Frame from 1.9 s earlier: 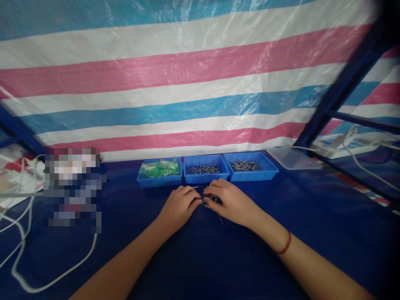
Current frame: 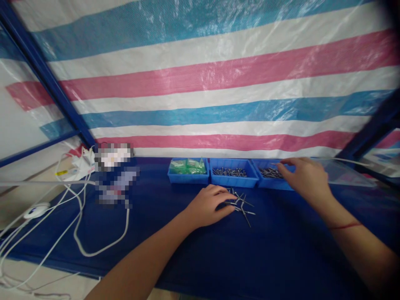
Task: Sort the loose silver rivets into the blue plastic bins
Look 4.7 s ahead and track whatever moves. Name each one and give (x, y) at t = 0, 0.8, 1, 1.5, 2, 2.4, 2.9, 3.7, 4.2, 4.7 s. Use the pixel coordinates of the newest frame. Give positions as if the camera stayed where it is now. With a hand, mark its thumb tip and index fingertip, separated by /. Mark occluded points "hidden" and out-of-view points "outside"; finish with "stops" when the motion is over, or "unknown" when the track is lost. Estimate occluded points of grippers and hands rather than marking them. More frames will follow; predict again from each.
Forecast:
left hand: (235, 211)/(239, 201) (231, 205)/(229, 205) (228, 196)/(230, 198) (228, 195)/(230, 195) (229, 195)/(231, 195) (233, 201)/(234, 204) (231, 197)/(230, 195) (232, 202)/(232, 204) (234, 199)/(235, 198) (237, 205)/(238, 207)
right hand: (278, 165)/(281, 164) (237, 197)/(233, 199) (233, 202)/(229, 195) (234, 200)/(233, 202) (235, 199)/(234, 201) (236, 197)/(236, 198) (239, 196)/(236, 196) (249, 185)/(246, 184) (238, 197)/(235, 199) (238, 200)/(236, 203)

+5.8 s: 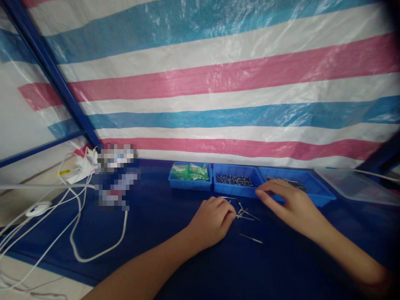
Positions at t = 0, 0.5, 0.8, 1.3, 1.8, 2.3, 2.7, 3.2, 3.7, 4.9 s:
silver rivet: hidden hidden (241, 213) (242, 212) (244, 195) hidden hidden hidden hidden hidden
left hand: (235, 215)/(235, 218) (235, 211)/(237, 214) (241, 219)/(242, 224) (243, 220)/(242, 221) (236, 212)/(235, 202) (236, 221)/(235, 221) (235, 208)/(236, 207) (239, 212)/(244, 216) (238, 212)/(237, 212) (235, 207)/(235, 206)
right hand: (259, 195)/(257, 196) (245, 207)/(244, 207) (243, 211)/(243, 214) (245, 211)/(244, 216) (257, 198)/(254, 200) (284, 178)/(286, 178) (241, 216)/(236, 213) (245, 208)/(243, 210) (244, 210)/(241, 211) (239, 216)/(236, 216)

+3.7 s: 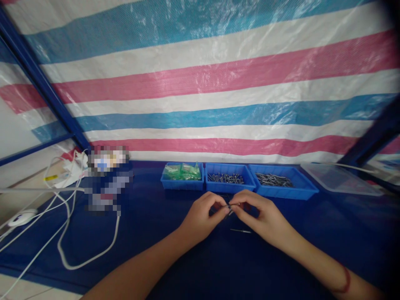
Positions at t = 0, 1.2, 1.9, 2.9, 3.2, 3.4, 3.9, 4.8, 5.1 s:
silver rivet: hidden (223, 201) (228, 202) (227, 202) (248, 176) hidden hidden hidden hidden
silver rivet: (241, 231) (241, 231) (241, 231) (241, 231) (241, 231) (241, 231) (236, 221) (226, 204) (229, 206)
left hand: (228, 210)/(227, 210) (225, 205)/(225, 205) (226, 206)/(226, 203) (226, 205)/(224, 204) (232, 218)/(234, 214) (239, 234)/(240, 226) (225, 209)/(225, 212) (225, 207)/(226, 196) (228, 208)/(229, 209)
right hand: (233, 208)/(230, 209) (229, 214)/(226, 214) (235, 203)/(233, 205) (234, 206)/(231, 207) (256, 183)/(253, 183) (268, 177)/(271, 171) (238, 211)/(239, 220) (225, 217)/(226, 224) (224, 215)/(227, 224)

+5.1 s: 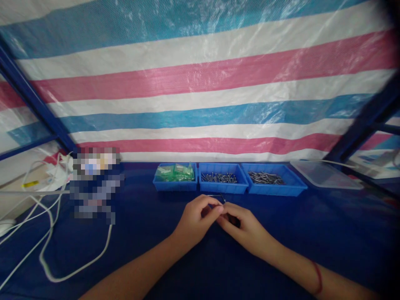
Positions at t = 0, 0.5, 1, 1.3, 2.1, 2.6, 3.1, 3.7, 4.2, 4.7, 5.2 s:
left hand: (221, 208)/(222, 209) (218, 205)/(219, 205) (215, 208)/(215, 202) (211, 204)/(213, 208) (220, 204)/(221, 208) (221, 205)/(224, 209) (220, 202)/(218, 205) (228, 224)/(234, 217) (218, 216)/(223, 217) (216, 207)/(221, 199) (220, 204)/(219, 204)
right hand: (218, 216)/(221, 225) (223, 206)/(222, 210) (265, 166)/(263, 164) (239, 189)/(234, 185) (221, 211)/(221, 219) (222, 212)/(222, 217) (228, 205)/(226, 206) (256, 172)/(253, 165) (233, 197)/(228, 194) (225, 210)/(222, 213) (226, 208)/(224, 212)

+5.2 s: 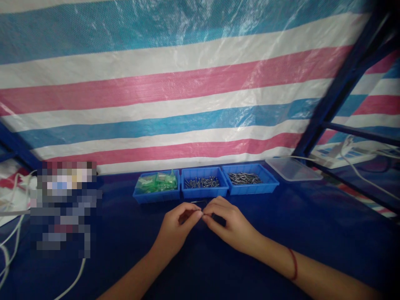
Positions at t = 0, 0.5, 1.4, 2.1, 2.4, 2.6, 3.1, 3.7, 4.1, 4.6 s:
silver rivet: hidden hidden (212, 220) (202, 210) (203, 207) (204, 209) (204, 212) (203, 210) (232, 173) hidden
left hand: (201, 215)/(201, 214) (201, 215)/(202, 215) (209, 229)/(214, 219) (197, 217)/(201, 210) (202, 216)/(200, 203) (205, 219)/(204, 206) (206, 220)/(207, 217) (200, 214)/(199, 203) (205, 225)/(212, 219) (215, 232)/(222, 224)
right hand: (206, 218)/(205, 223) (206, 218)/(206, 223) (242, 169)/(242, 168) (211, 211)/(208, 211) (207, 211)/(207, 210) (207, 211)/(206, 214) (208, 213)/(206, 217) (210, 212)/(207, 215) (240, 174)/(237, 172) (223, 196)/(221, 200)

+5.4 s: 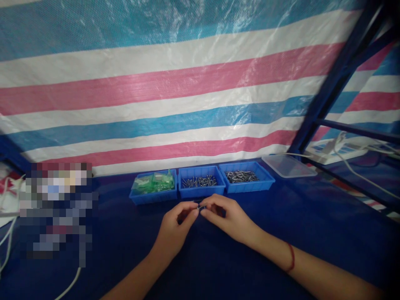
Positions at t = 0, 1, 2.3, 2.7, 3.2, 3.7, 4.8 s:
silver rivet: (195, 201) (195, 201) (195, 201) (193, 203) (195, 209) (199, 211) (199, 209)
left hand: (198, 212)/(199, 208) (199, 214)/(199, 213) (189, 213)/(196, 204) (187, 210)/(193, 211) (189, 209)/(193, 210) (198, 213)/(202, 213) (196, 212)/(195, 212)
right hand: (203, 212)/(200, 209) (205, 210)/(202, 212) (237, 170)/(239, 160) (212, 207)/(206, 205) (210, 208)/(204, 207) (204, 211)/(203, 213) (204, 211)/(202, 215)

